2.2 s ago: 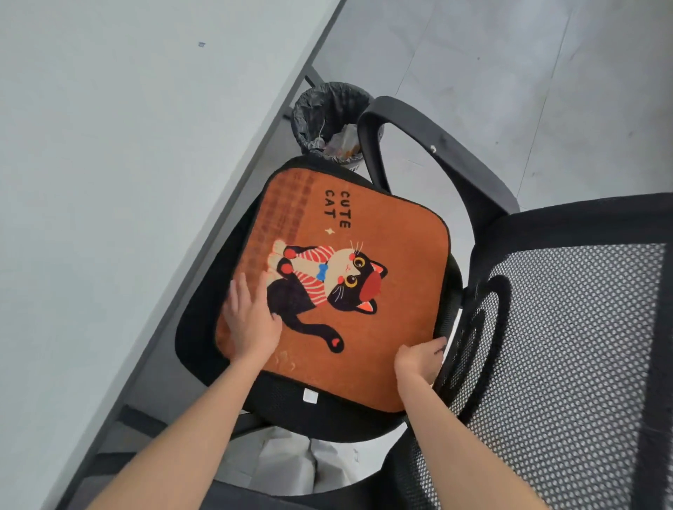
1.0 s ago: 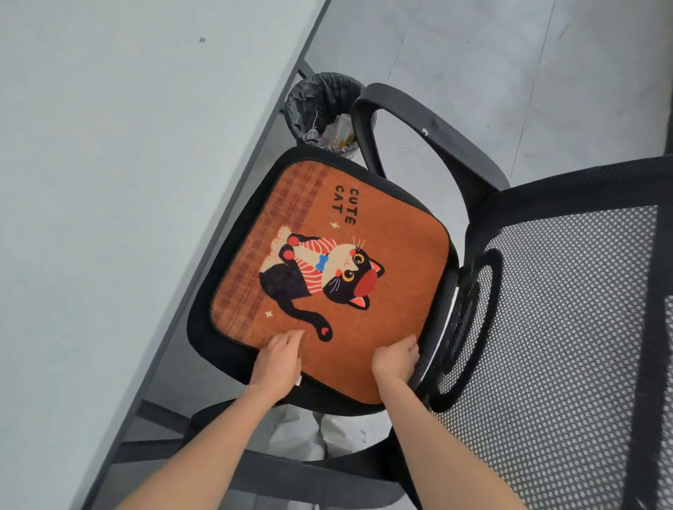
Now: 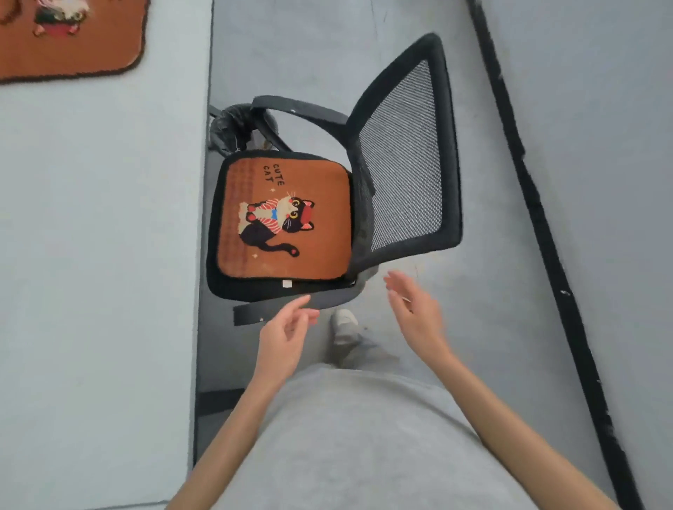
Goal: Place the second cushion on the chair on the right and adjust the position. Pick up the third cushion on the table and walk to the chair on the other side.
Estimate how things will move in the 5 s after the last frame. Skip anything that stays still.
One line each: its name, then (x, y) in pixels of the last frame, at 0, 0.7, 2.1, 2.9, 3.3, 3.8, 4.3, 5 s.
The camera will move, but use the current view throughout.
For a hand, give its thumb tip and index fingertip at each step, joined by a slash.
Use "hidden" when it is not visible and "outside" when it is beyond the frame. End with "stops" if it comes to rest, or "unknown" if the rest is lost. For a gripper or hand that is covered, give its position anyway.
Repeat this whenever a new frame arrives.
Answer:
orange cat-print seat cushion: (65, 32) (65, 32) (65, 32) (65, 32) (65, 32) (65, 32) (101, 67) (89, 52)
left hand: (305, 315)/(312, 297) (529, 275)/(549, 264) outside outside outside outside outside outside
right hand: (391, 293)/(385, 272) (553, 360)/(551, 345) outside outside outside outside outside outside

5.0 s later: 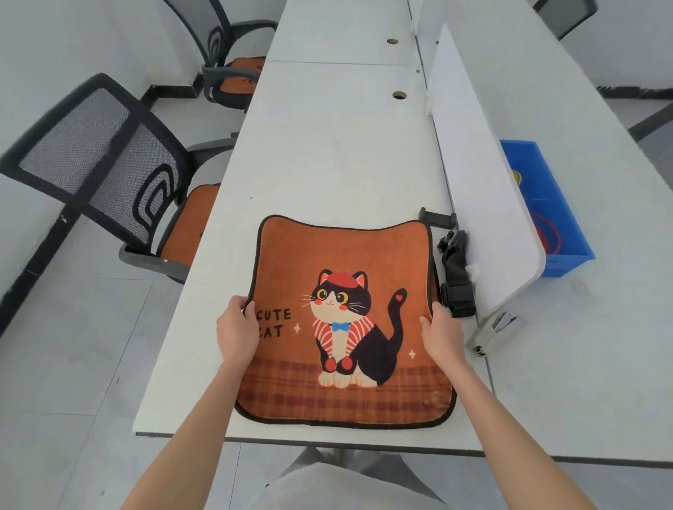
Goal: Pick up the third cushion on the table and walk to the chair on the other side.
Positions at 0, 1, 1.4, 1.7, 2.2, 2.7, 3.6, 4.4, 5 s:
orange cat-print seat cushion: (345, 324) outside outside outside outside outside (665, 290) (612, 306) (612, 306)
black mesh-back office chair: (657, 147) (657, 147) (657, 147) (657, 147) (657, 147) (657, 147) (657, 147) (657, 147) outside
left hand: (250, 302)/(250, 303) (582, 425)/(592, 433) outside outside outside outside outside outside outside
right hand: (423, 313)/(425, 319) outside outside outside outside outside outside outside outside

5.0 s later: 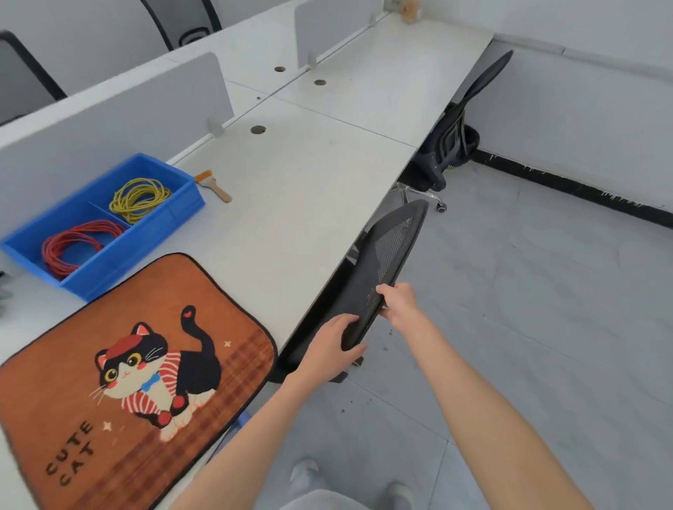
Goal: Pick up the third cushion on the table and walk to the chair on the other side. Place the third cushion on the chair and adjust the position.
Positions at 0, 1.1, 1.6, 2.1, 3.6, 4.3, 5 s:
orange cat-print seat cushion: (137, 384) (137, 384) (137, 384) (137, 384) (393, 315) (397, 342) (396, 348)
black mesh-back office chair: (363, 289) (478, 387) (469, 380) (466, 366) stops
left hand: (367, 341)/(358, 315) outside/(583, 454) (563, 470)/(551, 436) (212, 422)/(215, 405) (377, 263)/(388, 256) (351, 343)/(348, 332) (345, 335)/(342, 323)
right hand: (373, 292)/(377, 287) (607, 414)/(609, 417) (627, 415)/(623, 413) (316, 360)/(308, 338) (427, 345)/(437, 334) (413, 387)/(418, 387) (438, 402)/(454, 395)

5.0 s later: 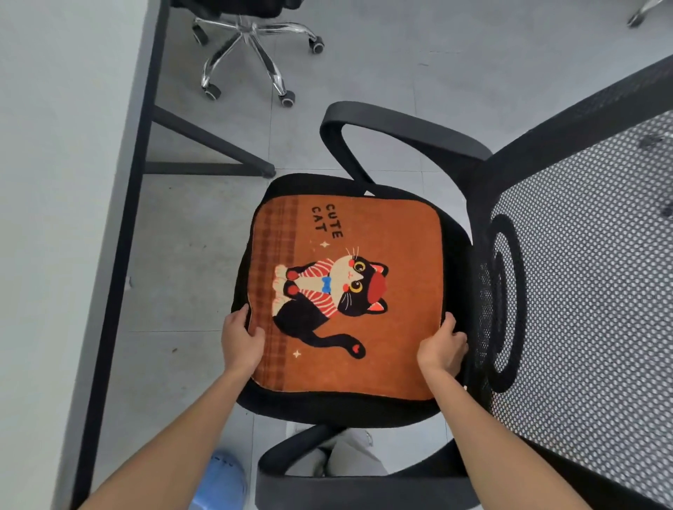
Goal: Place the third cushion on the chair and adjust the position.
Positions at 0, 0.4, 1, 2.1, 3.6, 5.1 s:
orange cat-print seat cushion: (345, 297) (347, 299) (354, 318) stops
left hand: (258, 325)/(246, 306) (266, 348)/(262, 328) unknown
right hand: (434, 339)/(448, 315) (415, 335)/(434, 304) outside unknown

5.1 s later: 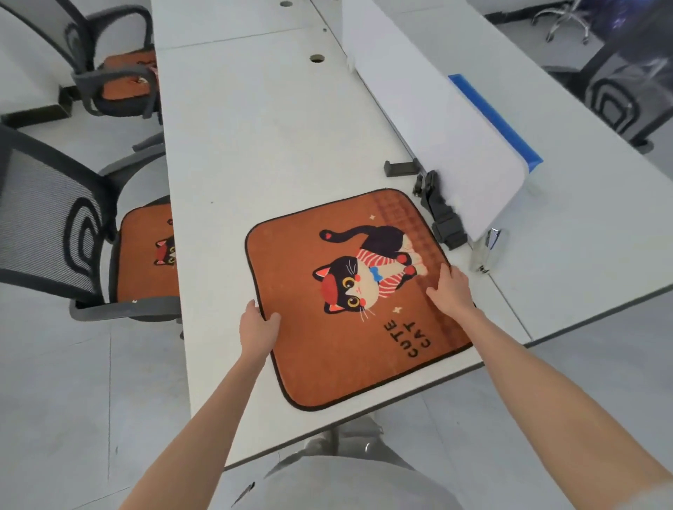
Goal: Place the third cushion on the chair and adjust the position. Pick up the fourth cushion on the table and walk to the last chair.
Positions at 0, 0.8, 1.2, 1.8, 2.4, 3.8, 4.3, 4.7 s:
orange cat-print seat cushion: (360, 294) (389, 319) (588, 448) outside outside outside outside outside
left hand: (275, 314)/(255, 301) (323, 295)/(336, 277) (533, 383)/(554, 375) outside outside outside outside outside
right hand: (428, 286)/(443, 266) (456, 314)/(455, 288) outside outside outside outside outside outside

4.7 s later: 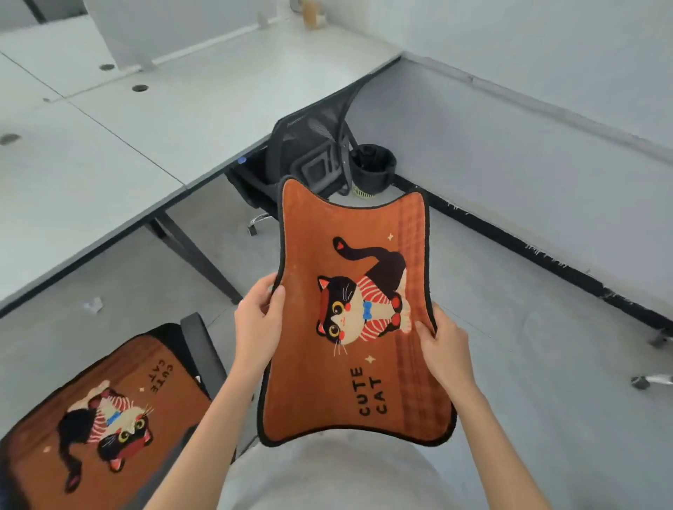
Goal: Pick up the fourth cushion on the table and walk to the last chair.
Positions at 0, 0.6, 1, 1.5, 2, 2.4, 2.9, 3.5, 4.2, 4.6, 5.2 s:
orange cat-print seat cushion: (355, 313) (263, 177) (179, 139) (149, 136) (158, 148) stops
black mesh-back office chair: (300, 158) (300, 158) (300, 158) (300, 158) (300, 158) (300, 158) (326, 145) (331, 160) (359, 167) (368, 166) (360, 142)
left hand: (280, 285)/(288, 270) (208, 158)/(206, 153) (119, 119)/(113, 119) (92, 129)/(75, 126) (157, 136)/(148, 127) (258, 107)/(265, 104) (305, 125)/(309, 118) (350, 153)/(354, 142) (387, 175)/(393, 165) (403, 182)/(405, 171) (319, 143)/(325, 143)
right hand: (416, 317)/(415, 297) (296, 145)/(289, 136) (202, 100)/(192, 94) (169, 94)/(170, 89) (203, 103)/(207, 96) (307, 74)/(312, 66) (333, 92)/(329, 89) (373, 119)/(370, 115) (416, 144)/(414, 138) (429, 150)/(427, 146) (395, 119)/(393, 115)

